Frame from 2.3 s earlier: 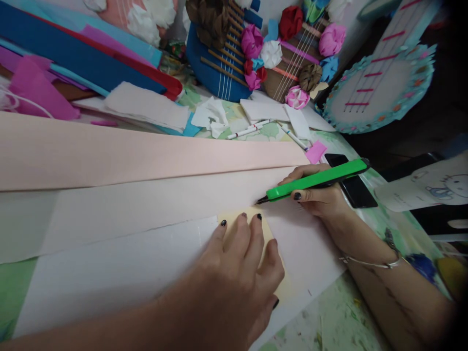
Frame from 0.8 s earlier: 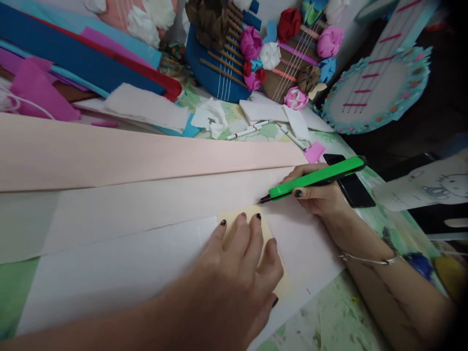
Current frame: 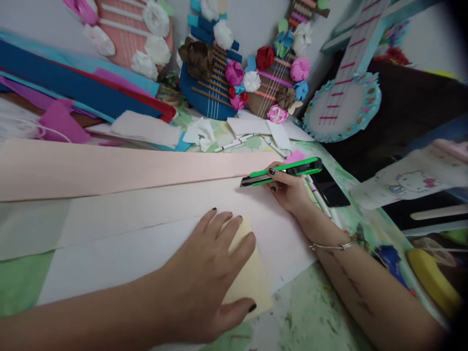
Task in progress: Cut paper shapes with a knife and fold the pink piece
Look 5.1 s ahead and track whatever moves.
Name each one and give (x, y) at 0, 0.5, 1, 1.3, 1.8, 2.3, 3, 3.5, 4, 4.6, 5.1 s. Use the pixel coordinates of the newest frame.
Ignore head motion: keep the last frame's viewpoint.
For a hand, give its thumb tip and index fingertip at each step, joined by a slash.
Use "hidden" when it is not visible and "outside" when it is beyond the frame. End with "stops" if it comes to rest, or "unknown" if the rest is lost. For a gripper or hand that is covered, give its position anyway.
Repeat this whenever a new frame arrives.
green utility knife: (282, 172) (285, 173) (290, 175) (289, 175) (293, 175) (289, 173) stops
pale yellow paper rectangle: (243, 273) (232, 285) (171, 257) (115, 231) (85, 248) stops
long folded pink paper sheet: (168, 187) (168, 187) (168, 187) (168, 187) (168, 187) (198, 192) (203, 201) (207, 207) (211, 211) (218, 221) (218, 221)
left hand: (252, 298)/(251, 239) outside/(269, 280) unknown
right hand: (269, 171)/(273, 176) (273, 173)/(278, 175) (279, 175)/(282, 174) (280, 173)/(282, 173) (284, 171)/(286, 170) (280, 170)/(283, 171) stops

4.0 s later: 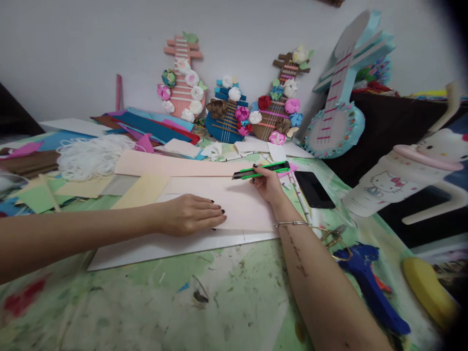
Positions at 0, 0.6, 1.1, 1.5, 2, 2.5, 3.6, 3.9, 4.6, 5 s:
left hand: (209, 224)/(224, 222) (220, 235)/(229, 230) (223, 238)/(230, 236) (223, 238)/(231, 236) (222, 237)/(231, 234) (217, 222)/(227, 218) (212, 222)/(224, 220) (212, 222)/(225, 220) (210, 222)/(225, 220) (207, 220)/(223, 217)

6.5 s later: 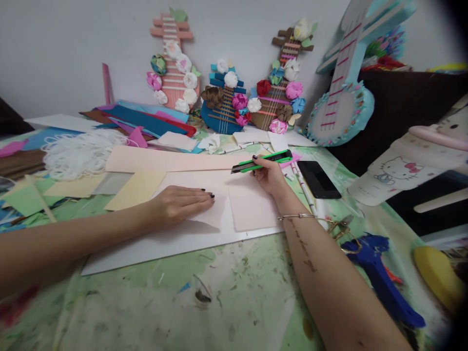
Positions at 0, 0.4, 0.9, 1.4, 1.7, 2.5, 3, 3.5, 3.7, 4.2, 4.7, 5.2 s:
green utility knife: (262, 162) (262, 162) (262, 162) (263, 158) (263, 156) (253, 160) (243, 148) (232, 156) (227, 157) (228, 156) stops
long folded pink paper sheet: (195, 173) (196, 172) (195, 171) (201, 162) (198, 164) (203, 161) (194, 155) (183, 164) (178, 171) stops
left hand: (199, 209)/(219, 203) (201, 210)/(221, 205) (199, 192)/(220, 191) (208, 165)/(217, 166) (211, 177)/(220, 177) (195, 156)/(190, 155) (190, 130)/(191, 136) (222, 230)/(232, 204) stops
right hand: (253, 159)/(258, 160) (252, 159)/(258, 160) (253, 158)/(257, 159) (256, 151)/(257, 155) (259, 147)/(252, 147) (240, 159)/(243, 148) (243, 149)/(232, 138) (229, 146)/(218, 146) (225, 144)/(214, 146) stops

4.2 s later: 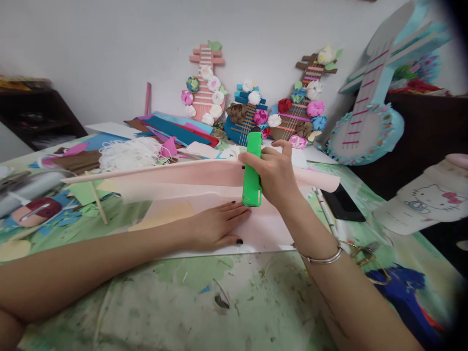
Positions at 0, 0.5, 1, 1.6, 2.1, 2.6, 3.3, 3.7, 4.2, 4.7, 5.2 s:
green utility knife: (253, 170) (253, 169) (255, 168) (250, 170) (249, 170) (254, 161) (249, 168) (252, 173) (250, 184) (250, 187) (250, 190)
long folded pink paper sheet: (208, 179) (208, 178) (210, 178) (211, 180) (212, 181) (212, 173) (218, 182) (219, 186) (216, 184) stops
left hand: (242, 241)/(250, 213) (243, 239)/(250, 214) (243, 239)/(251, 214) (243, 239)/(250, 214) (243, 239)/(251, 214) (242, 239)/(252, 214) (241, 242)/(250, 219) (240, 241)/(248, 219) (237, 235)/(247, 228) (237, 253)/(248, 222) unknown
right hand: (253, 159)/(240, 161) (252, 158)/(241, 160) (252, 158)/(240, 160) (250, 159)/(238, 162) (250, 158)/(237, 163) (250, 155)/(238, 157) (255, 167)/(240, 158) (255, 179)/(242, 165) (250, 191)/(240, 178) (241, 191)/(238, 182) (242, 199)/(238, 185)

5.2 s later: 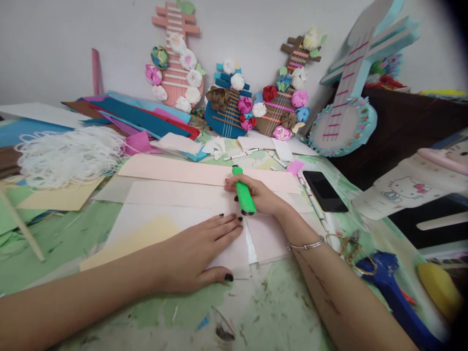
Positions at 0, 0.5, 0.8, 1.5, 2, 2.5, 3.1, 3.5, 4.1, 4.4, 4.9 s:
green utility knife: (243, 191) (243, 191) (257, 176) (244, 191) (243, 191) (248, 186) (242, 191) (244, 189) (237, 190) stops
right hand: (235, 202)/(229, 186) (235, 204)/(230, 187) (241, 185)/(244, 173) (241, 203)/(234, 191) (240, 203)/(232, 192) (237, 197)/(237, 185) (234, 205)/(233, 191) (236, 203)/(234, 190) (230, 203)/(228, 190) stops

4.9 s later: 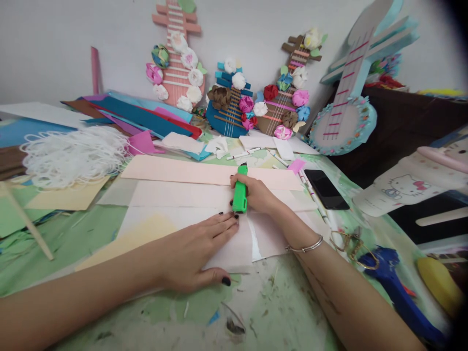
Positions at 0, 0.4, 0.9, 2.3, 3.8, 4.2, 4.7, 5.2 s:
green utility knife: (241, 190) (238, 188) (235, 190) (293, 139) (299, 211) (274, 195) (275, 209) (273, 213)
pale yellow paper rectangle: (132, 245) (132, 245) (132, 245) (132, 245) (131, 288) (142, 268) stops
long folded pink paper sheet: (203, 185) (204, 185) (204, 186) (203, 185) (207, 190) (213, 183) stops
left hand: (230, 276)/(239, 228) (239, 282)/(241, 226) (250, 297)/(242, 229) (236, 263)/(241, 253) (237, 232)/(236, 238) (237, 175)/(227, 179) (239, 173)/(231, 175) (231, 176)/(230, 177)
right hand: (235, 201)/(231, 190) (227, 201)/(231, 187) (223, 202)/(229, 189) (282, 128)/(291, 101) (283, 196)/(288, 195) (289, 213)/(279, 202) (283, 218)/(277, 210) (282, 220)/(273, 214)

